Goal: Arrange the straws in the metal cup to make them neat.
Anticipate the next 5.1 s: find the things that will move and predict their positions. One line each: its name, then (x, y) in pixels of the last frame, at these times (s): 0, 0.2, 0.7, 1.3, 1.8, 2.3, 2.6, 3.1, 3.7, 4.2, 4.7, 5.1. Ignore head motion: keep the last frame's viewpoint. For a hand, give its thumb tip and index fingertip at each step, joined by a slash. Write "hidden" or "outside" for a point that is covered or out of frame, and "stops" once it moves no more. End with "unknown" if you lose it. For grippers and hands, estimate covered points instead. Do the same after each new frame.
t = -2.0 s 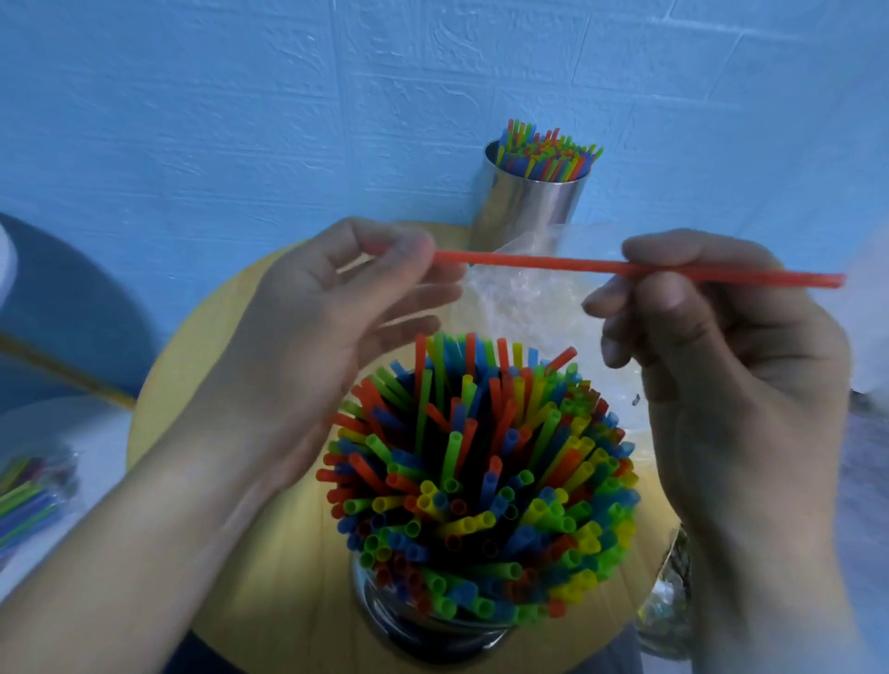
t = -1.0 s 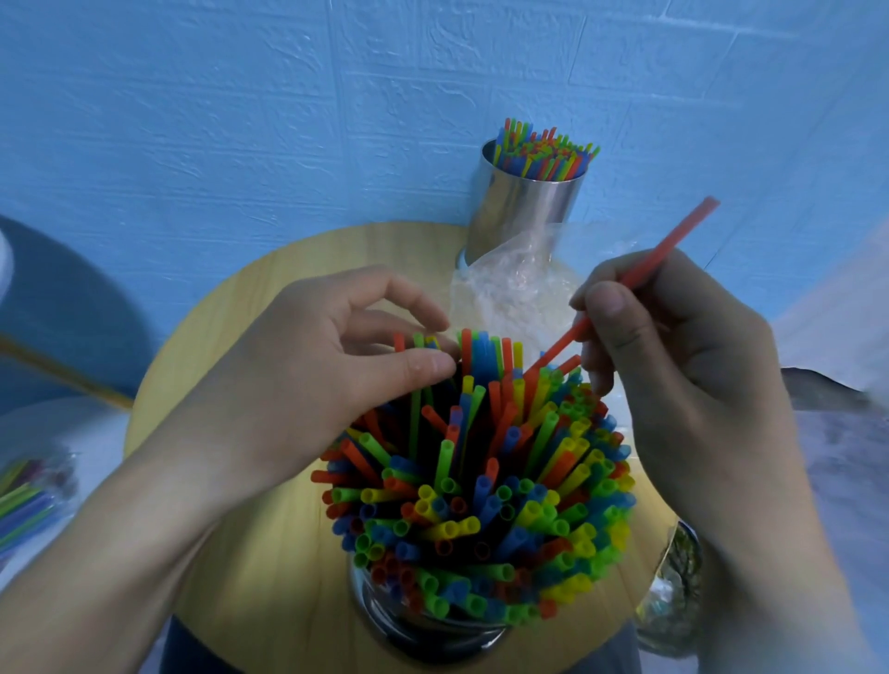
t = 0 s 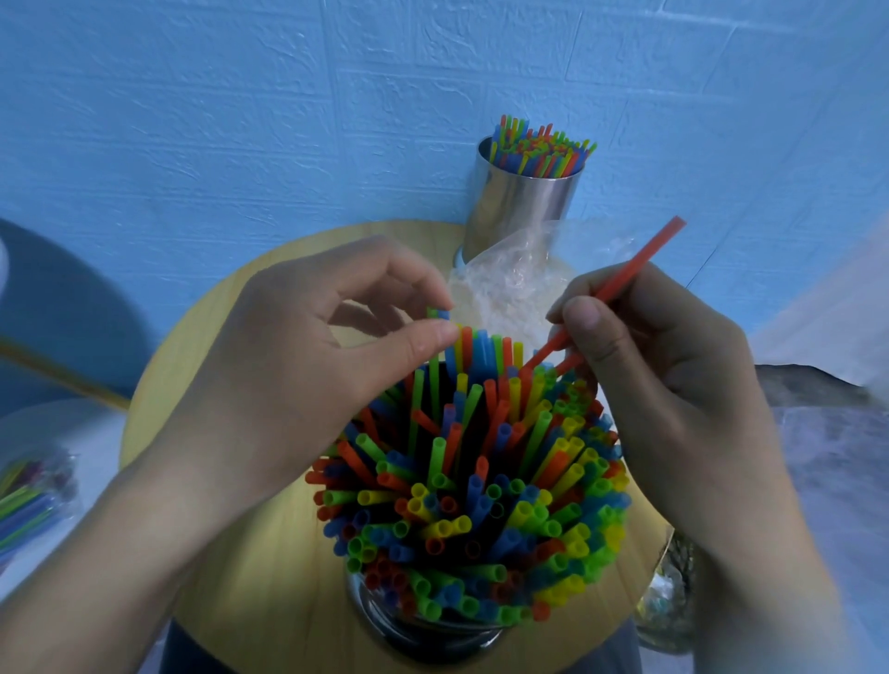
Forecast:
bundle of multicolored straws: (469, 477) (469, 477) (469, 477) (469, 477) (469, 477) (472, 479) (473, 480) (477, 467) (478, 477) (486, 484) (501, 492) (511, 500)
blue straw: (450, 359) (449, 355) (448, 348) (391, 260) (459, 277) (536, 296) (588, 309) (519, 348) hidden hidden hidden hidden
left hand: (459, 329)/(448, 312) (450, 315)/(421, 317) (444, 272)/(442, 267) (233, 153)/(237, 165) unknown
right hand: (575, 302)/(553, 327) (572, 300)/(549, 328) (570, 305)/(572, 256) (548, 324)/(508, 333) unknown

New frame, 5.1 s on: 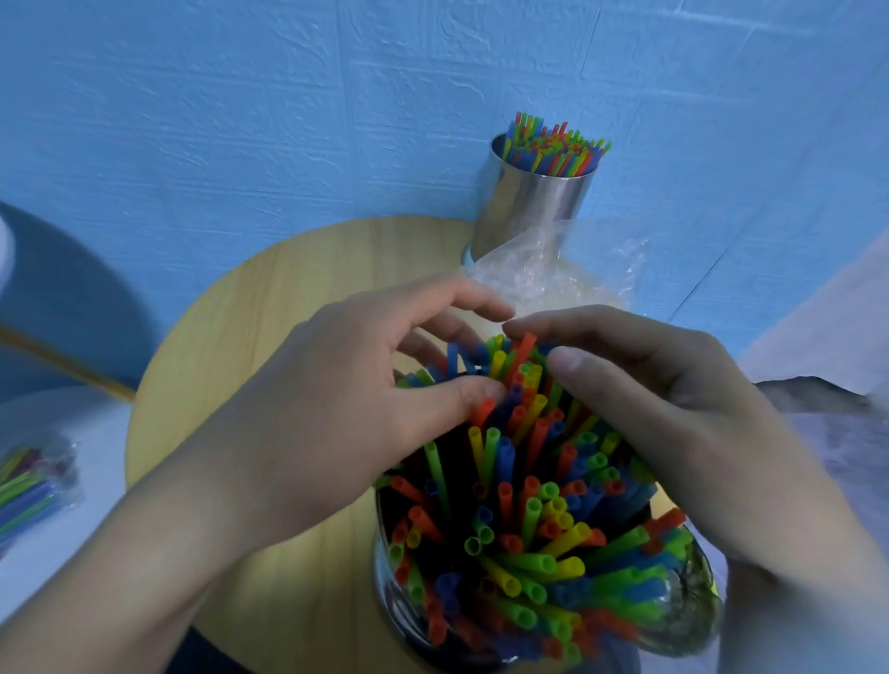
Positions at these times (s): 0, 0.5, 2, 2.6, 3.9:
left hand: (510, 396)/(529, 313) (486, 369)/(498, 341) (520, 403)/(549, 352) (546, 380)/(536, 347) (568, 348)/(566, 344)
right hand: (547, 354)/(507, 343) (573, 354)/(532, 347) (600, 353)/(545, 360) (589, 354)/(542, 355) (589, 350)/(549, 358)

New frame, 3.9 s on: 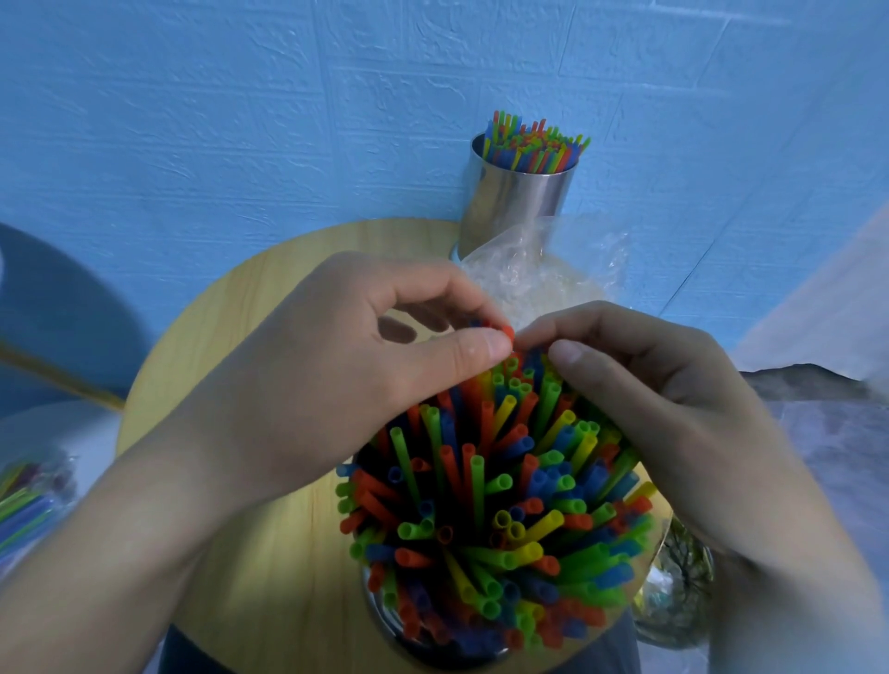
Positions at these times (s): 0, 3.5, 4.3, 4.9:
pair of red straws: hidden (669, 274) (586, 322) (526, 418)
red straw: hidden hidden (487, 363) (487, 321)
left hand: (532, 343)/(531, 339) (457, 346)/(510, 368) (499, 326)/(509, 346) (501, 274)/(508, 280)
right hand: (557, 345)/(519, 353) (665, 226)/(615, 291) (608, 262)/(568, 325) (576, 317)/(527, 367)

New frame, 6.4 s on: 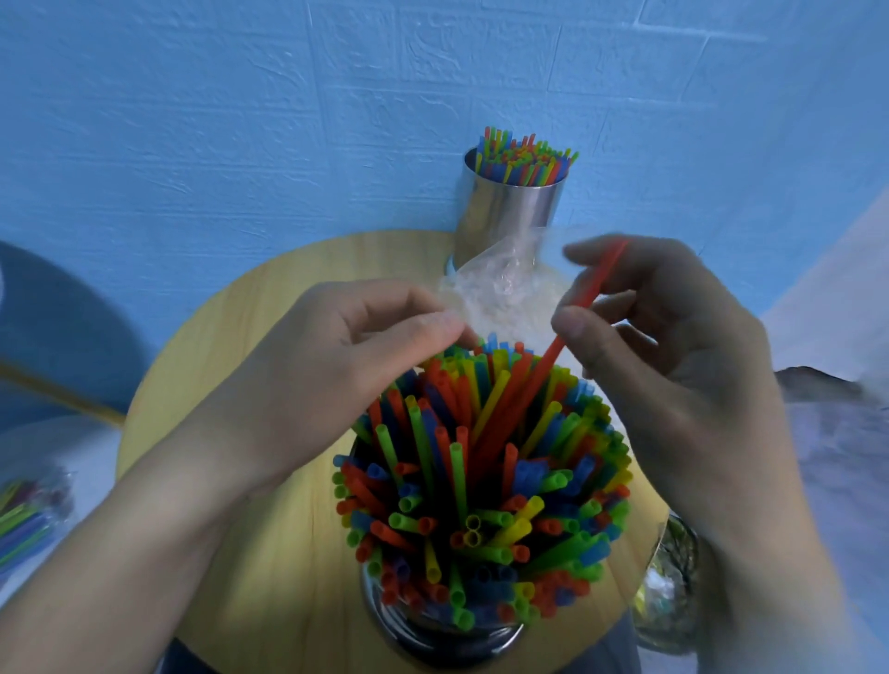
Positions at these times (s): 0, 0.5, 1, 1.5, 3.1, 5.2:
red straw: (553, 354) (503, 410) hidden hidden hidden hidden
blue straw: hidden hidden hidden (489, 339) (609, 308) (538, 376)
left hand: (474, 326)/(483, 355) (443, 329)/(484, 350) (480, 308)/(507, 357) (501, 333)/(513, 339) (477, 356)/(510, 366) unknown
right hand: (560, 315)/(571, 260) (529, 352)/(510, 347) (528, 351)/(524, 350) (542, 351)/(524, 355) (621, 318)/(614, 364) unknown

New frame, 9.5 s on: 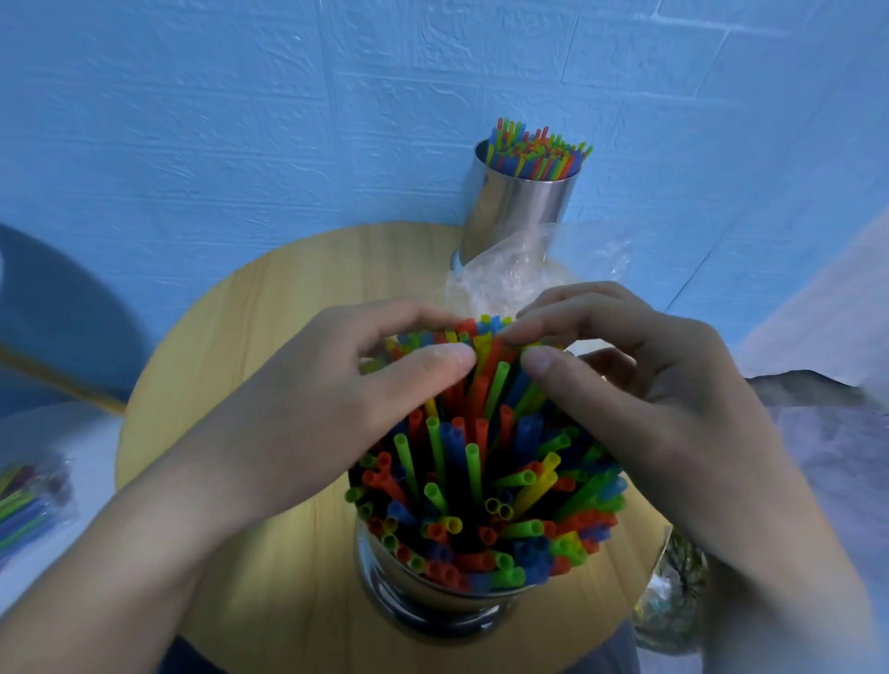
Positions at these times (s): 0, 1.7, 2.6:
left hand: (471, 351)/(504, 340) (516, 370)/(512, 366) (498, 394)/(539, 349)
right hand: (527, 361)/(505, 354) (543, 352)/(490, 321) (566, 343)/(519, 332)

